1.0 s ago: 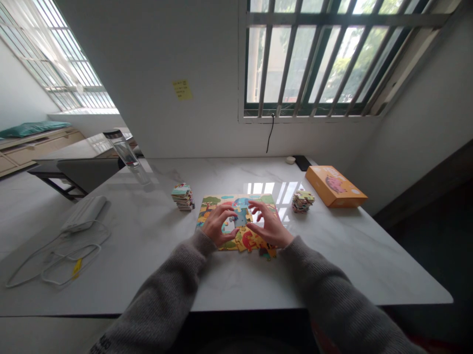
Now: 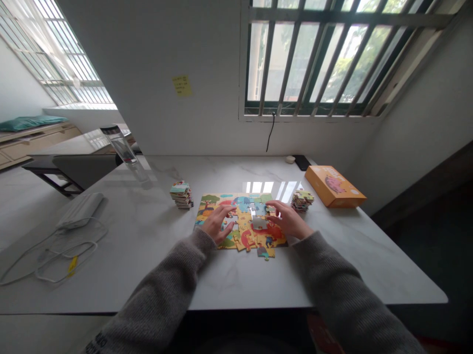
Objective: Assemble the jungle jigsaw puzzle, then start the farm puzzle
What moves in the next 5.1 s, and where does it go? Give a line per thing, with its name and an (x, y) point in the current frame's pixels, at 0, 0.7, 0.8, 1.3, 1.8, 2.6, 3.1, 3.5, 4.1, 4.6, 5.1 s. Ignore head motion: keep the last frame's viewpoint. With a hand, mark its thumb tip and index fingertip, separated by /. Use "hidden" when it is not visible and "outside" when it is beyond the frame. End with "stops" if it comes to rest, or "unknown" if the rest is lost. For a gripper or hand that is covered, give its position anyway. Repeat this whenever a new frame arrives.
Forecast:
red and yellow lion puzzle piece: (249, 240) (249, 240) (249, 240) (249, 240) (249, 240) (250, 238) (249, 238) (250, 223) (248, 216) (249, 217) (260, 223)
left hand: (232, 222)/(237, 210) (247, 210)/(249, 208) (247, 211)/(250, 209) (249, 217)/(253, 211) (245, 213)/(252, 212) (235, 208)/(241, 207) (232, 212)/(237, 211) (238, 217)/(243, 212) (246, 224)/(247, 209) (247, 225)/(247, 211) (245, 227)/(251, 221)
right hand: (268, 216)/(265, 206) (261, 213)/(258, 206) (261, 213)/(258, 206) (262, 213)/(258, 208) (248, 240)/(247, 231) (247, 247)/(238, 224) (246, 252)/(241, 233) (254, 216)/(255, 214) (266, 209)/(258, 201) (254, 224)/(250, 204) (267, 225)/(261, 216)

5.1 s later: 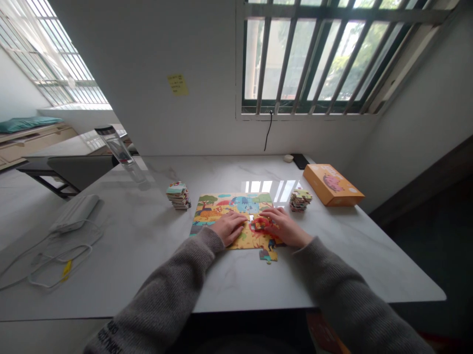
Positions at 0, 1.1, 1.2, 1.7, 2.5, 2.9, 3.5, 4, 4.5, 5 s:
yellow and teal monkey puzzle piece: (268, 254) (268, 254) (268, 254) (268, 254) (272, 251) (265, 243) (244, 217) (243, 215) (245, 221) (244, 230)
left hand: (243, 227)/(249, 221) (247, 231)/(253, 224) (249, 231)/(254, 224) (252, 232)/(255, 227) (253, 235)/(256, 225) (254, 247)/(258, 227) (239, 226)/(240, 208) (238, 222)/(238, 205) (239, 229)/(240, 210) (213, 221)/(216, 223)
right hand: (265, 225)/(259, 216) (261, 226)/(255, 221) (261, 226)/(255, 222) (264, 224)/(259, 221) (271, 255)/(277, 245) (268, 235)/(269, 233) (257, 217)/(254, 211) (259, 222)/(253, 211) (254, 229)/(250, 217) (253, 232)/(248, 222)

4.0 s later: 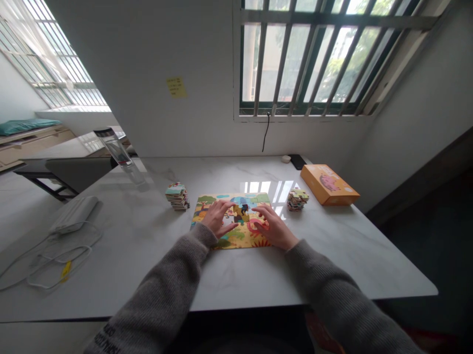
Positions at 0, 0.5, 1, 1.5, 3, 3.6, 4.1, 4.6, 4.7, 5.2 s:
yellow and teal monkey puzzle piece: (240, 213) (242, 219) (243, 228) (219, 220) (224, 219) (225, 213) (225, 213) (225, 213) (225, 213) hidden
jungle jigsaw puzzle: (234, 220) (234, 220) (234, 220) (234, 220) (234, 220) (234, 220) (234, 220) (236, 208) (235, 203) (233, 185)
left hand: (236, 222)/(236, 205) (237, 228)/(238, 209) (211, 221)/(215, 223) (209, 222)/(214, 222) (224, 227)/(225, 222) (220, 248)/(227, 230) (201, 273)/(210, 255) (209, 249)/(214, 235) (212, 242)/(215, 229) (221, 213)/(218, 203)
right hand: (257, 222)/(251, 211) (252, 228)/(247, 217) (251, 232)/(246, 221) (233, 227)/(229, 214) (233, 227)/(229, 225) (245, 251)/(234, 240) (264, 271)/(252, 258) (258, 250)/(253, 237) (257, 241)/(252, 230) (248, 211)/(247, 202)

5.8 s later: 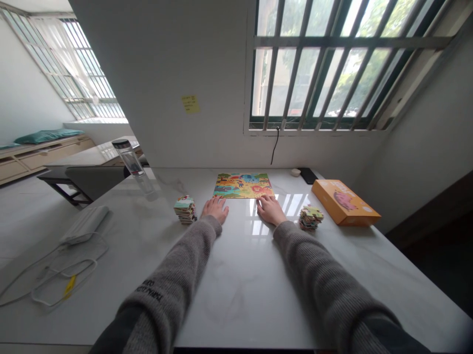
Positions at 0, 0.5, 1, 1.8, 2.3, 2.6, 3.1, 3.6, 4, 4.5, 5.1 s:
jungle jigsaw puzzle: (244, 185) (243, 178) (243, 177) (211, 177) (205, 177) stops
left hand: (227, 207)/(225, 200) (228, 198)/(226, 192) (228, 197)/(226, 192) (229, 200)/(226, 194) (229, 201)/(226, 194) (229, 201)/(226, 195) (230, 208)/(228, 200) (233, 230)/(235, 221) (195, 207)/(188, 194) (191, 210)/(187, 197) (196, 208)/(191, 193)
right hand: (259, 205)/(257, 199) (258, 197)/(256, 192) (263, 192)/(267, 188) (238, 196)/(235, 187) (233, 195)/(230, 188) (248, 202)/(248, 194) (258, 235)/(256, 221) (258, 235)/(256, 221) unknown

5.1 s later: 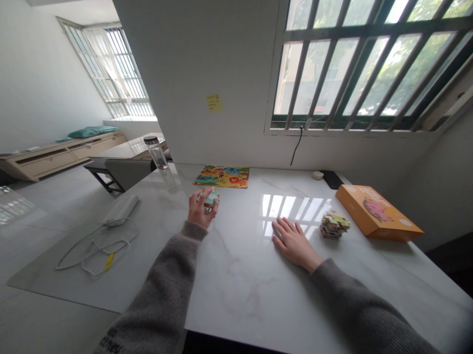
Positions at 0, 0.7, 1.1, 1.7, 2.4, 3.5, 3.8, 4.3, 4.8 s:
puzzle piece stack with pale green top: (210, 201) (265, 233) (271, 228) (272, 239) (273, 244) stops
puzzle piece stack with pink top: (205, 206) (205, 206) (205, 206) (205, 206) (207, 207) (261, 234) stops
right hand: (275, 237)/(273, 223) (264, 236)/(265, 229) (269, 233)/(268, 225) (271, 249)/(268, 237) (275, 241)/(268, 229) (260, 235)/(258, 223) (265, 232)/(261, 225) (267, 233)/(262, 224) (270, 232)/(267, 225)

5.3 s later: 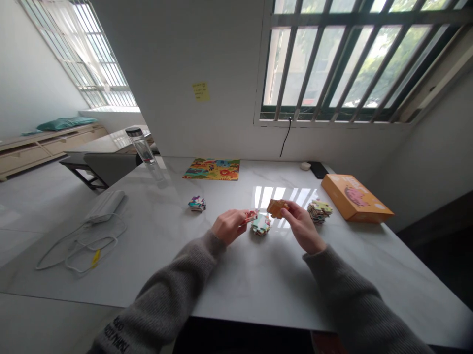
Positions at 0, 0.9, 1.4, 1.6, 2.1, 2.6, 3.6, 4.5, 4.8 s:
puzzle piece stack with pink top: (276, 208) (276, 210) (262, 221) stops
puzzle piece stack with teal and purple top: (197, 204) (197, 204) (197, 204) (197, 204) (197, 206) (198, 204) (187, 202) stops
teal-backed puzzle pieces: (250, 216) (261, 219) (251, 216) (213, 199) (197, 201) (198, 200) (186, 197) stops
left hand: (247, 223)/(246, 223) (264, 227)/(261, 215) (242, 219)/(246, 217) (209, 205)/(211, 202) (197, 208)/(195, 202) (204, 207)/(197, 191) (195, 205)/(183, 188) (261, 229)/(257, 214) (261, 232)/(257, 212)
right hand: (281, 208)/(278, 202) (281, 210)/(280, 205) (267, 226)/(263, 219) (269, 225)/(264, 217) (268, 226)/(263, 215) (269, 225)/(264, 213) (273, 220)/(268, 213) (263, 225)/(262, 212) (262, 225)/(260, 212)

